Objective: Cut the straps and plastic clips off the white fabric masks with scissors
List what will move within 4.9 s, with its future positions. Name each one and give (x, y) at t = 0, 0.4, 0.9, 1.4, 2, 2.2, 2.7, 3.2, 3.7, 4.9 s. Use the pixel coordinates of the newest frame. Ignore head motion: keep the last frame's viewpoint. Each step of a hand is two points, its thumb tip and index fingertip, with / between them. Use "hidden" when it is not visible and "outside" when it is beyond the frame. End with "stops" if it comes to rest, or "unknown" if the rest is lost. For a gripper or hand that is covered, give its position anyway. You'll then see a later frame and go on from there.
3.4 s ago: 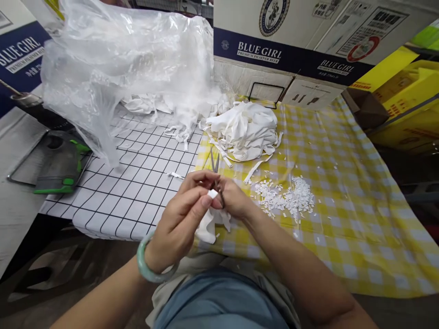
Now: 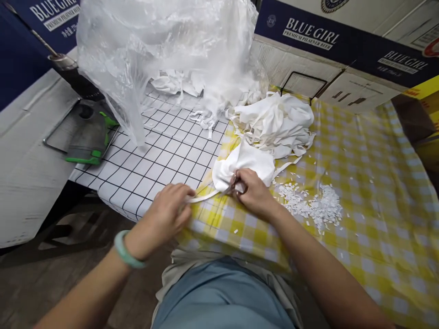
metal scissors with copper handles: (238, 185) (255, 149) (233, 178) (250, 149) (228, 152) (239, 171) (273, 222) (287, 223) (288, 224) (299, 216)
white fabric mask with straps: (244, 166) (243, 179) (238, 178) (237, 185) (233, 190) (224, 175) (262, 181) (265, 185) (268, 185) (271, 192)
left hand: (196, 203)/(197, 197) (222, 192)/(222, 200) (216, 197)/(213, 208) (210, 199)/(218, 206) (182, 181)/(196, 192) (199, 192)/(211, 203) (258, 189)/(264, 203) (284, 206)/(288, 221) (284, 210)/(292, 221) (251, 188)/(249, 198)
right hand: (231, 192)/(233, 184) (234, 162)/(245, 156) (228, 187)/(228, 180) (232, 167)/(241, 158) (214, 167)/(214, 160) (231, 171)/(233, 164) (250, 216)/(256, 210) (273, 231)/(292, 235) (275, 230)/(293, 236) (280, 221)/(293, 203)

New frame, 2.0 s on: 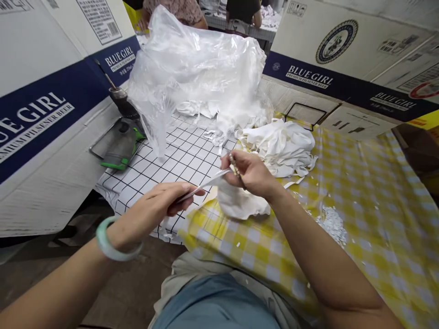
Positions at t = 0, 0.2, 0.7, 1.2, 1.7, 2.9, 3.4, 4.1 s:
metal scissors with copper handles: (235, 168) (244, 185) (273, 235) (288, 239) (289, 241) (299, 233) (329, 113) (307, 175)
white fabric mask with straps: (239, 199) (232, 187) (263, 195) (267, 200) (269, 200) (271, 206) (304, 124) (285, 128)
left hand: (197, 189)/(207, 200) (209, 200)/(219, 211) (260, 202)/(265, 215) (284, 220)/(287, 235) (284, 225)/(291, 236) (254, 201)/(251, 211) (293, 124)/(298, 115) (252, 108)/(249, 103)
right hand: (224, 180)/(224, 174) (238, 184)/(239, 178) (252, 227)/(258, 223) (274, 246)/(292, 252) (275, 245)/(294, 253) (281, 236)/(293, 219) (313, 124)/(316, 117) (295, 171)/(301, 168)

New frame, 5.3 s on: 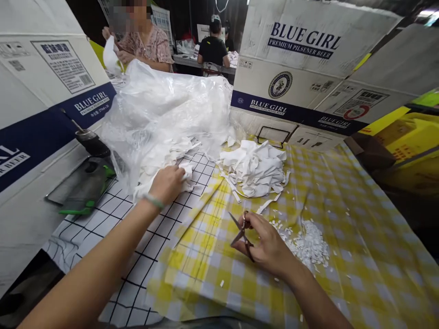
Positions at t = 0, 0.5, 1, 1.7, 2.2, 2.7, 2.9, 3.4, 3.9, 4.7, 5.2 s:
metal scissors with copper handles: (243, 232) (239, 242) (357, 309) (265, 209) (251, 237) (278, 271) (279, 272) (278, 270) (278, 271) (302, 274) (315, 227)
white fabric mask with straps: hidden (172, 244) (176, 245) (228, 249) (199, 249) (219, 248) (222, 246) (227, 245) (229, 245) (232, 245) (235, 253)
left hand: (187, 181)/(186, 183) (209, 267)/(219, 259) (216, 254)/(225, 249) (211, 243)/(212, 248) (244, 241)/(251, 260) (269, 251)/(270, 270) (269, 251)/(272, 271) (272, 255)/(276, 273) (273, 259)/(281, 276) (286, 253)/(289, 273) (235, 231)/(241, 225)
right hand: (233, 240)/(240, 227) (234, 247)/(240, 241) (296, 307)/(316, 303) (243, 225)/(252, 217) (239, 243)/(240, 240) (263, 285)/(285, 288) (265, 285)/(287, 290) (265, 282)/(288, 291) (267, 279)/(288, 291) (286, 273)/(299, 278) (276, 235)/(289, 232)

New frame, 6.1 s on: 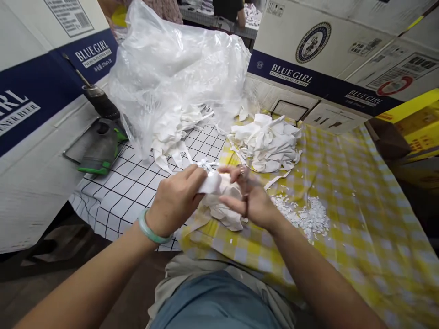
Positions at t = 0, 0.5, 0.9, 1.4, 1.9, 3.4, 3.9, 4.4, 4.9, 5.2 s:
metal scissors with copper handles: (246, 190) (256, 219) (261, 242) (262, 254) (262, 236) (287, 239) (299, 248) (265, 229) (343, 74) (256, 193)
white fabric mask with straps: (214, 186) (230, 198) (236, 205) (237, 211) (235, 206) (258, 202) (270, 204) (276, 197) (296, 108) (274, 133)
left hand: (201, 182)/(201, 187) (204, 221)/(207, 227) (242, 254)/(244, 260) (234, 289)/(245, 295) (243, 244)/(251, 255) (288, 224)/(288, 239) (311, 230)/(309, 245) (285, 187)/(284, 208) (272, 88)/(273, 99) (218, 191)/(225, 188)
right hand: (228, 192)/(235, 182) (256, 219)/(252, 214) (255, 239)/(256, 242) (256, 245)/(252, 244) (242, 234)/(246, 231) (274, 247)/(294, 255) (287, 246)/(303, 265) (260, 229)/(268, 218) (336, 65)/(326, 84) (248, 196)/(255, 189)

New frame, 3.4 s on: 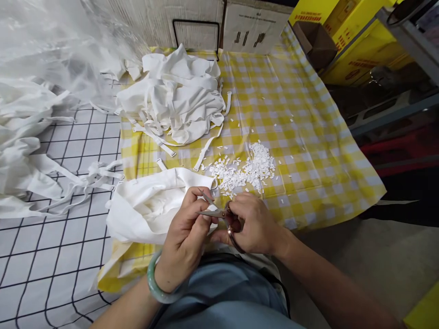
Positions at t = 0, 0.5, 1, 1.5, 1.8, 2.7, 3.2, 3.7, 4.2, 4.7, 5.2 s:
metal scissors with copper handles: (226, 215) (245, 211) (178, 235) outside (171, 181) (195, 207) (199, 178) (143, 212) (119, 168) (120, 216) (151, 227)
white fabric mask with straps: (151, 208) (167, 203) (155, 198) outside (140, 75) hidden hidden hidden hidden hidden hidden
white fabric mask with straps: (136, 222) (136, 222) (136, 222) (136, 222) (137, 218) (142, 198) (151, 200) (141, 199) (113, 206) (96, 212) (85, 216)
left hand: (208, 208)/(215, 227) (239, 198)/(242, 216) (81, 210)/(112, 249) unknown
right hand: (211, 234)/(236, 228) (231, 218)/(252, 225) (174, 236)/(177, 218) outside (162, 190)/(169, 177) (184, 212)/(189, 205) (183, 189)/(195, 180) (148, 218)/(140, 211) (108, 190)/(123, 175) (106, 236)/(113, 227) (112, 260)/(143, 239)

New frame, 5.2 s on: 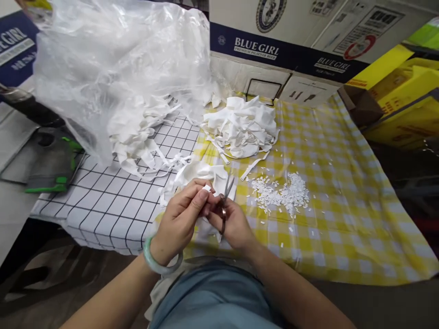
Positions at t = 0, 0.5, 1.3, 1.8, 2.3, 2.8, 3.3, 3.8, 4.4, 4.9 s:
metal scissors with copper handles: (224, 203) (259, 216) (260, 214) (273, 220) (270, 206) (227, 194) (212, 194) (240, 203) (250, 211) (258, 213)
white fabric mask with straps: (198, 181) (233, 179) (240, 179) (247, 182) (231, 202) (213, 199) (207, 199) (226, 200) (235, 189) (239, 185)
left hand: (209, 192)/(215, 207) (250, 200)/(253, 215) (254, 202)/(259, 216) (271, 201)/(272, 214) (211, 208)/(214, 203) (188, 230)/(195, 222) (197, 206)/(201, 219) (225, 191)/(231, 202) (242, 198)/(244, 211) (253, 198)/(256, 210)
right hand: (205, 212)/(213, 210) (247, 232)/(265, 229) (249, 229)/(268, 229) (263, 223)/(278, 235) (258, 213)/(269, 218) (221, 199)/(219, 195) (193, 208)/(203, 203) (226, 220)/(244, 217) (240, 226)/(259, 222) (247, 223)/(267, 228)

